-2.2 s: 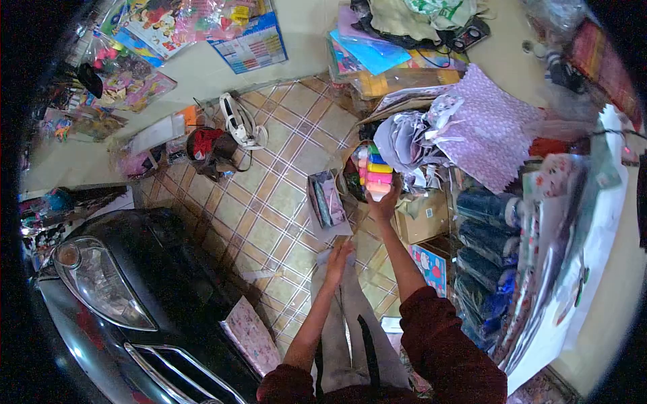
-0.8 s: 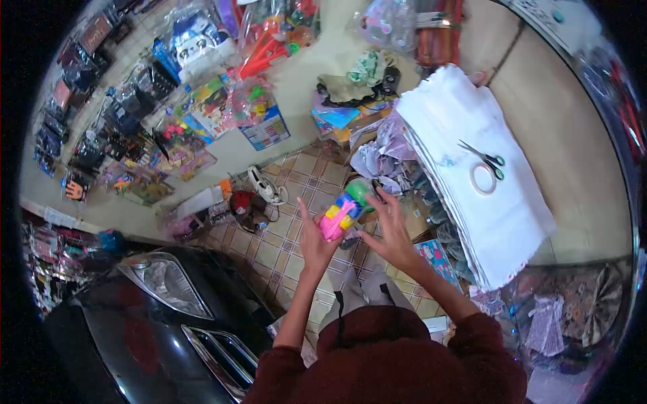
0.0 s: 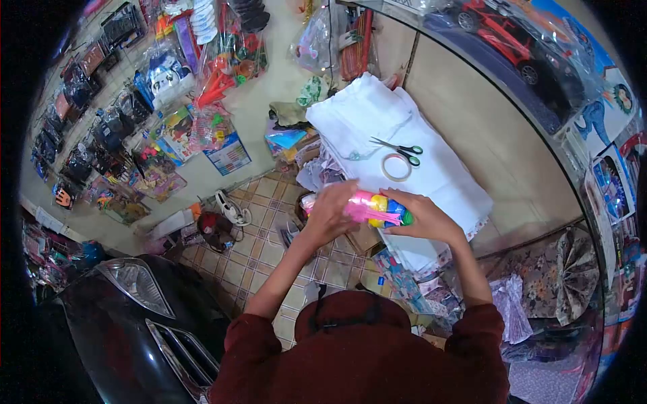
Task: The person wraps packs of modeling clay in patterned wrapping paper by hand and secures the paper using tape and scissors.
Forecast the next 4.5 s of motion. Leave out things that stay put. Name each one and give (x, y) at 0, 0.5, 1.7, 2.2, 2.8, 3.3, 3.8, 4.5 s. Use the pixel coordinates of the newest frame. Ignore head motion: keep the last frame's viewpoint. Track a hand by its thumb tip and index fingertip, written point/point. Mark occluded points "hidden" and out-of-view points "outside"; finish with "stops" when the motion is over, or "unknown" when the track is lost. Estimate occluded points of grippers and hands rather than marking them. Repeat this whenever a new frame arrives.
colorful modeling clay pack: (376, 209) (449, 181) (445, 185) stops
green floral wrapping paper: (354, 123) (354, 123) (368, 107) (397, 88) (340, 180) (359, 185) (349, 191) (346, 186)
left hand: (356, 223)/(358, 185) (365, 218)/(358, 196) (342, 159)/(334, 150) (339, 154)/(334, 146) (291, 186)/(301, 179) (322, 206)/(316, 210) (334, 193)/(335, 188) (327, 186)/(328, 181)
right hand: (389, 235)/(383, 189) (440, 216)/(443, 191) (393, 113)/(393, 112) (406, 106)/(408, 98) (381, 221)/(374, 208) (392, 189)/(395, 187) (379, 213)/(377, 191) (370, 215)/(374, 198)

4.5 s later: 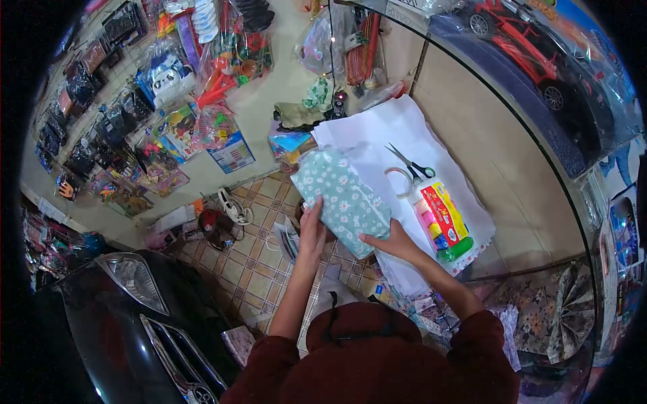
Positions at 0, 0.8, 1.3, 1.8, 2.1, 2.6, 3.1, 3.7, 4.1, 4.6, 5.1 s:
colorful modeling clay pack: (443, 220) (443, 220) (443, 220) (443, 220) (443, 220) (443, 220) (443, 220) (452, 218) (425, 223) (420, 226) (420, 226)
green floral wrapping paper: (342, 200) (296, 204) (293, 229) (325, 241) (374, 249) (418, 256) hidden hidden hidden hidden hidden
stack of wrapping paper sheets: (404, 187) (404, 187) (404, 196) (406, 187) (416, 185) (418, 188) (410, 209) (412, 200) stops
green-handled scissors: (411, 165) (411, 165) (411, 165) (411, 165) (411, 165) (411, 165) (411, 165) (411, 165) (411, 165) (411, 165) (430, 159)
roll of clear tape: (398, 181) (398, 181) (398, 181) (398, 181) (398, 181) (398, 181) (398, 181) (398, 181) (398, 181) (398, 181) (418, 177)
left hand: (319, 202)/(322, 194) (293, 219)/(279, 208) (286, 240)/(276, 230) (318, 250)/(310, 237) (361, 254)/(352, 239) (418, 261)/(399, 240) (384, 275)/(387, 267) (359, 244)/(358, 234) (361, 223)/(356, 213) (376, 222)/(360, 196) (384, 246)/(370, 230)
right hand: (362, 237)/(369, 216) (374, 245)/(364, 231) (361, 266)/(379, 258) (414, 225)/(400, 210) (434, 212)/(438, 204) (435, 208)/(433, 207) (375, 249)/(392, 224) (428, 224)/(449, 190) (402, 238)/(415, 203) (414, 191)/(419, 176) (427, 172)/(434, 161)

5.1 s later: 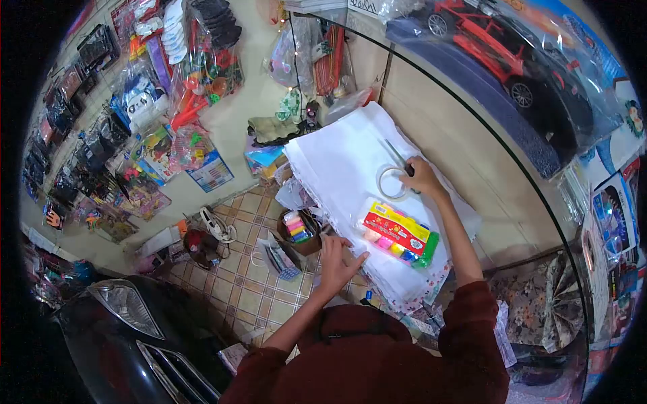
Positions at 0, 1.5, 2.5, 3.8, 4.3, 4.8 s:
colorful modeling clay pack: (397, 233) (392, 213) (380, 208) (404, 228) (389, 245) (393, 248)
white wrapping paper with red floral print: (374, 200) (401, 235) (389, 219) (402, 229) (390, 230) (391, 226)
green-handled scissors: (403, 164) (394, 192) (323, 137) (344, 146) stops
roll of clear tape: (392, 183) (422, 186) (346, 125) (345, 136) stops
left hand: (364, 256)/(347, 241) (413, 295)/(413, 298) (307, 219)/(312, 222) (366, 293)/(379, 285) (335, 291)/(338, 279) (343, 304)/(350, 292)
right hand: (401, 177)/(408, 165) (409, 239)/(403, 193) (333, 139)/(325, 134) (418, 240)/(395, 211) (392, 270)/(384, 232) (405, 321)/(389, 282)

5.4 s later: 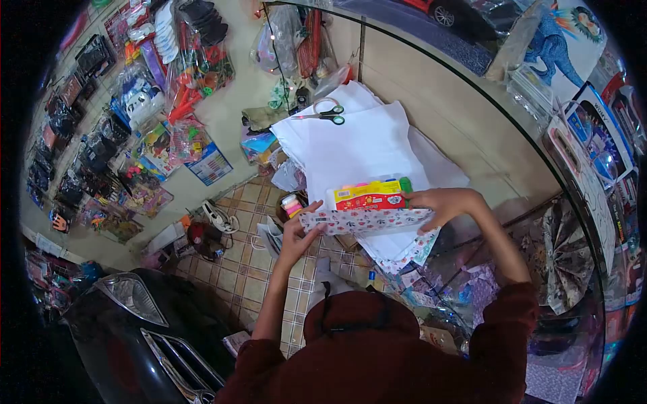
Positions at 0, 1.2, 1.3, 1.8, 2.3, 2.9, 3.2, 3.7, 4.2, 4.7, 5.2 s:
white wrapping paper with red floral print: (364, 177) (363, 176) (361, 175) (362, 174) (363, 169) (364, 168) (366, 166) (361, 164) (355, 162) (354, 164) (364, 172)
left hand: (324, 229)/(323, 222) (321, 239)/(320, 232) (320, 233)/(319, 226) (360, 231)/(340, 198) (381, 229)/(369, 172) (378, 231)/(363, 176) (377, 232)/(361, 177) (377, 231)/(355, 175) (379, 229)/(363, 179) (375, 229)/(365, 179) (377, 223)/(364, 174)
right hand: (421, 238)/(407, 217) (404, 244)/(395, 199) (397, 240)/(385, 199) (385, 198)/(378, 181) (389, 193)/(389, 182) (389, 190)/(388, 177) (367, 194)/(366, 178) (369, 194)/(370, 177) (334, 136)/(332, 130) (346, 132)/(351, 118) (369, 131)/(369, 121)

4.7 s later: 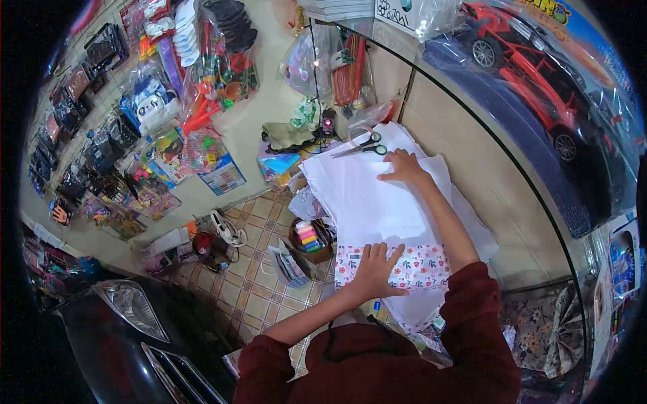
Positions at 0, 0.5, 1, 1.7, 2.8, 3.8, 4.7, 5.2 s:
white wrapping paper with red floral print: (390, 224) (408, 251) (409, 248) (401, 228) (392, 215) (392, 235) (392, 228) (390, 227)
left hand: (404, 295)/(402, 245) (407, 289)/(402, 240) (406, 284)/(403, 244) (388, 281)/(391, 237) (380, 223)/(399, 208) (394, 214)/(388, 203) (402, 268)/(408, 237) (394, 261)/(410, 239)
right hand: (381, 180)/(387, 163) (426, 215)/(429, 204) (424, 195)/(424, 181) (411, 286)/(415, 244) (416, 244)/(400, 223) (406, 235)/(402, 223) (407, 225)/(409, 218) (399, 196)/(402, 182)

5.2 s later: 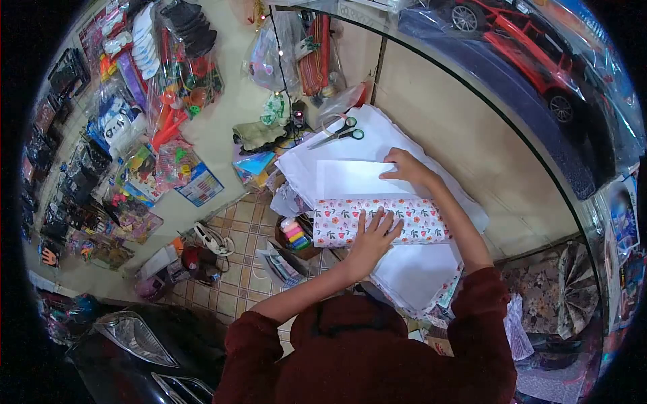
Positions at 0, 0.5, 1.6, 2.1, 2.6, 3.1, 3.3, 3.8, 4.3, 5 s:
white wrapping paper with red floral print: (378, 212) (381, 221) (383, 223) (385, 223) (383, 224) (382, 223) (382, 223) (378, 225) (389, 194) (390, 196)
left hand: (388, 246)/(401, 222) (385, 242)/(395, 219) (386, 243)/(396, 210) (383, 244)/(391, 210) (368, 245)/(368, 206) (324, 220)/(317, 226) (326, 218)/(319, 224) (322, 226)/(313, 232) (329, 205)/(318, 204) (378, 213)/(386, 165)
right hand: (382, 179)/(383, 165) (394, 210)/(396, 205) (399, 248)/(399, 220) (382, 229)/(392, 199) (383, 230)/(387, 202) (378, 237)/(387, 202) (387, 233)/(384, 201) (392, 238)/(387, 208) (392, 216)/(393, 172) (389, 218)/(393, 171)

